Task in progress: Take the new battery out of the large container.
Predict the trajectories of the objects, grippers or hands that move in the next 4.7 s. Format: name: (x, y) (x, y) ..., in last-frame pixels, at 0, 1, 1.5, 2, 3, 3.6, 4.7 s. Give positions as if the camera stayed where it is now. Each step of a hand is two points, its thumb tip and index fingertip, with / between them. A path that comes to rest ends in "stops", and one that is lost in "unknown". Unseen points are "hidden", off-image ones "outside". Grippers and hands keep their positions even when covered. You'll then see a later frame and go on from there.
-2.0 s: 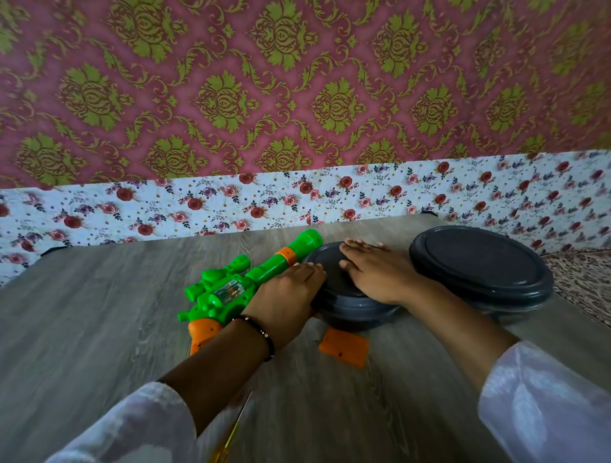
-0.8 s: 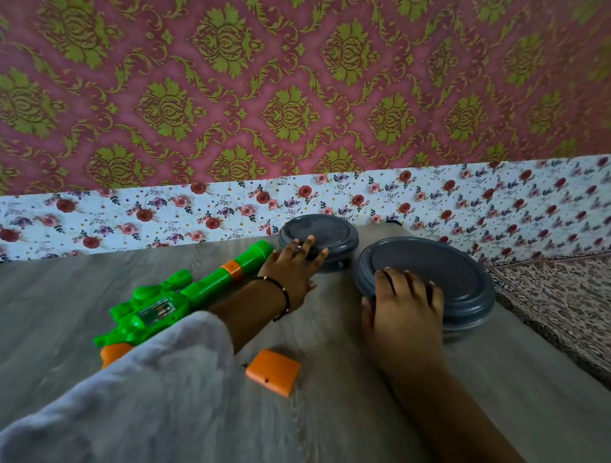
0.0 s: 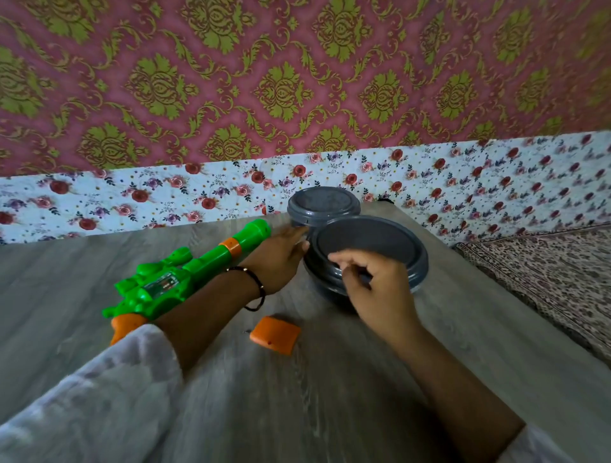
large round translucent container: (366, 270) (359, 294) (365, 319) (368, 326) (367, 318) (360, 318) (373, 319)
large round gray lid: (368, 249) (359, 269) (364, 290) (347, 265) (377, 242) (385, 243) (385, 243)
left hand: (307, 241)/(309, 222) (360, 342)/(304, 262) (395, 359)/(287, 283) (399, 378)/(284, 283) (404, 378)/(319, 279) (379, 355)/(328, 291) (391, 334)/(390, 336)
right hand: (344, 261)/(330, 254) (330, 324)/(336, 283) (339, 354)/(358, 334) (354, 310)/(362, 299) (382, 289)/(377, 283) (385, 304)/(384, 296) (395, 287)/(389, 287)

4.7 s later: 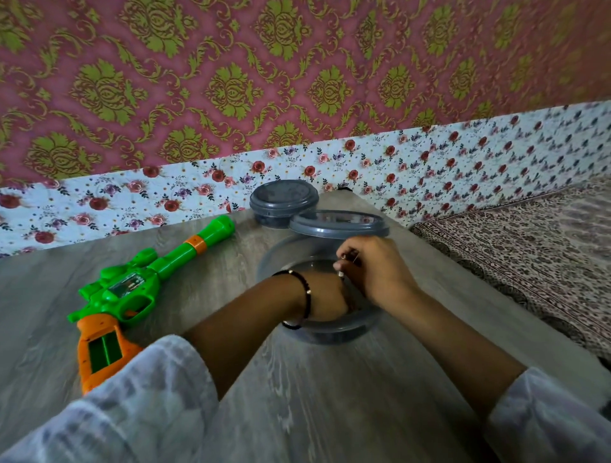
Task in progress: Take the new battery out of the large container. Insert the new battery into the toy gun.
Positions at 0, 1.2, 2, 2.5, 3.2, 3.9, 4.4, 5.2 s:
green and orange toy gun: (133, 284) (133, 284) (133, 284) (133, 284) (133, 284) (116, 269) (129, 259) (120, 264)
black and white AA battery: hidden hidden (232, 321) (229, 336) (232, 328) (187, 326) (104, 315) (95, 332)
black and white AA battery: hidden hidden (230, 348) (229, 367) (239, 362) (221, 369) stops
left hand: (342, 301)/(345, 305) (347, 303)/(343, 310) (209, 341)/(210, 338) (212, 394)/(215, 346) (227, 374)/(225, 318) (112, 312)/(89, 336) (39, 297)/(98, 300) (9, 308)/(98, 297)
right hand: (344, 261)/(339, 261) (346, 259)/(337, 262) (209, 326)/(211, 322) (220, 342)/(214, 355) (230, 338)/(219, 344) (192, 316)/(183, 308) (111, 299)/(112, 290) (91, 312)/(96, 318)

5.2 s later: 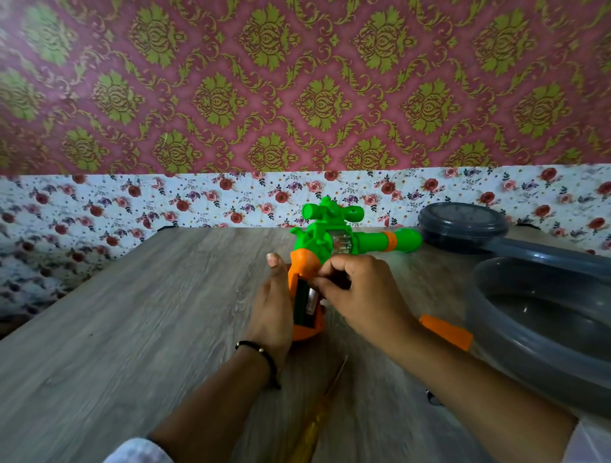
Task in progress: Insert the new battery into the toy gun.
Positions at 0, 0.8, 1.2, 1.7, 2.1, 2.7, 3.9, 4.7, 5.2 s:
black and white AA battery: (312, 300) (310, 305) (311, 303) (309, 304) hidden hidden hidden (327, 306) (321, 303)
black and white AA battery: (431, 378) (431, 378) (431, 378) (433, 389) (308, 307) (301, 310) hidden hidden hidden
black and white AA battery: (433, 397) (433, 397) (433, 397) (433, 397) (433, 397) (433, 397) (433, 397) (433, 397) (356, 345)
left hand: (273, 253)/(317, 268) (280, 256)/(319, 271) (280, 255)/(320, 277) (282, 256)/(319, 273) (287, 251)/(324, 278) (278, 254)/(310, 265) (296, 257)/(330, 268) (318, 286)/(324, 281) (313, 283)/(317, 284)
right hand: (311, 280)/(317, 286) (327, 306)/(317, 312) (362, 311)/(357, 308) (438, 404)/(417, 361) (304, 329)/(303, 274) (300, 313)/(304, 311) (315, 313)/(326, 300) (344, 333)/(370, 321) (348, 374)/(361, 347)

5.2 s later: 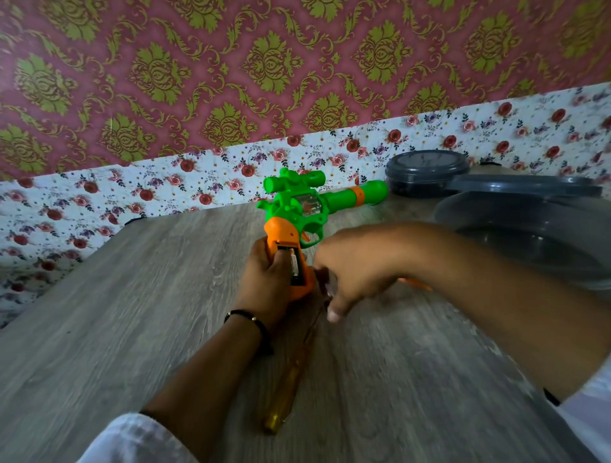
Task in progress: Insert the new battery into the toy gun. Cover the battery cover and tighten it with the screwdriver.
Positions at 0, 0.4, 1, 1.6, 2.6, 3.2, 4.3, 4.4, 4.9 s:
green and orange toy gun: (302, 207) (294, 210) (292, 210) (293, 207) (292, 209) (287, 210) (300, 201) stops
orange battery cover: (415, 284) (415, 284) (415, 284) (415, 284) (407, 273) (298, 247) (279, 259) (283, 257) (283, 255)
black and white AA battery: (329, 294) (291, 274) (285, 270) (280, 265) hidden (279, 259) hidden hidden hidden
left hand: (284, 245)/(289, 246) (280, 247)/(287, 255) (278, 251)/(291, 250) (272, 247)/(285, 248) (273, 239)/(285, 241) (263, 227)/(285, 233) (272, 237)/(291, 232) (274, 236)/(290, 228) (273, 233)/(273, 222)
right hand: (325, 320)/(334, 294) (290, 291)/(287, 276) (288, 272)/(280, 267) (299, 267)/(275, 262) (424, 272)/(394, 250) (300, 276)/(300, 228) (285, 266)/(282, 254) (289, 246)/(290, 244) (372, 265)/(377, 260)

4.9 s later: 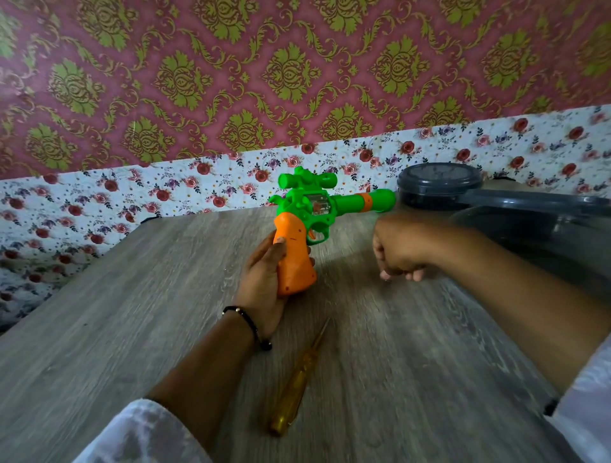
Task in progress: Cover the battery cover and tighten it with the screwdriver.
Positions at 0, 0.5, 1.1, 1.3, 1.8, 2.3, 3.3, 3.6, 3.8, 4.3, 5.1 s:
green and orange toy gun: (312, 206) (316, 207) (324, 205) (323, 206) (326, 206) (328, 206) (328, 206) (328, 207) (327, 206) (315, 209) (313, 209)
orange battery cover: (295, 261) (297, 263) (300, 271) (297, 271) (298, 273) (299, 272) (299, 271) (299, 271) (298, 271) (293, 266) (293, 265)
yellow screwdriver: (300, 377) (300, 377) (300, 377) (300, 377) (300, 377) (300, 377) (300, 377) (300, 377) (300, 377) (297, 382) (345, 237)
tiny dark screw: hidden hidden (298, 258) (298, 258) (299, 261) (298, 260) (301, 263) (303, 263) (300, 264) (287, 258) (283, 258)
left hand: (285, 239)/(285, 228) (288, 240)/(287, 227) (298, 245)/(299, 227) (298, 247)/(300, 225) (299, 251)/(302, 222) (297, 245)/(301, 226) (298, 245)/(298, 226) (298, 245)/(298, 226) (297, 244)/(298, 225) (286, 240)/(293, 224) (283, 239)/(294, 227)
right hand: (381, 275)/(386, 271) (390, 273)/(389, 271) (301, 258)/(297, 258) (302, 262)/(296, 262) (298, 265)/(296, 260) (299, 261)/(301, 260) (302, 265)/(322, 254) (303, 263)/(320, 256) (302, 261)/(318, 259) (300, 387)/(279, 360) (342, 247)/(334, 236)

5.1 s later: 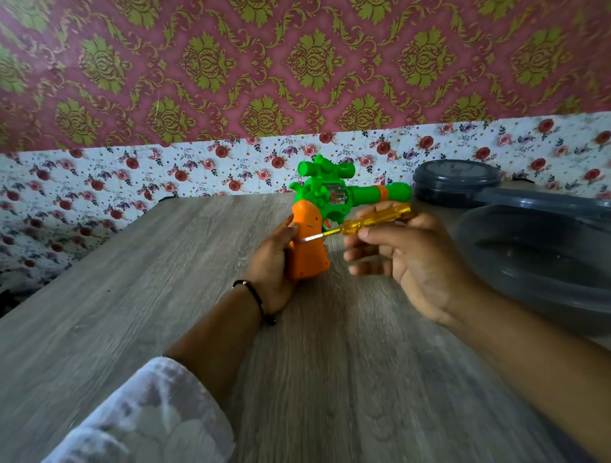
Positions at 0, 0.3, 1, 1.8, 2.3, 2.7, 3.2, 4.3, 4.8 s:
yellow screwdriver: (361, 223) (358, 230) (349, 246) (342, 248) (341, 244) stops
left hand: (299, 223)/(309, 213) (296, 224)/(306, 214) (288, 222)/(291, 211) stops
right hand: (357, 233)/(349, 222) (356, 229)/(357, 231) (342, 253)/(338, 239) (339, 260)/(336, 241) (350, 251)/(344, 239) (349, 245)/(342, 229) (349, 246)/(341, 230) (345, 241)/(367, 239) (345, 240)/(364, 233)

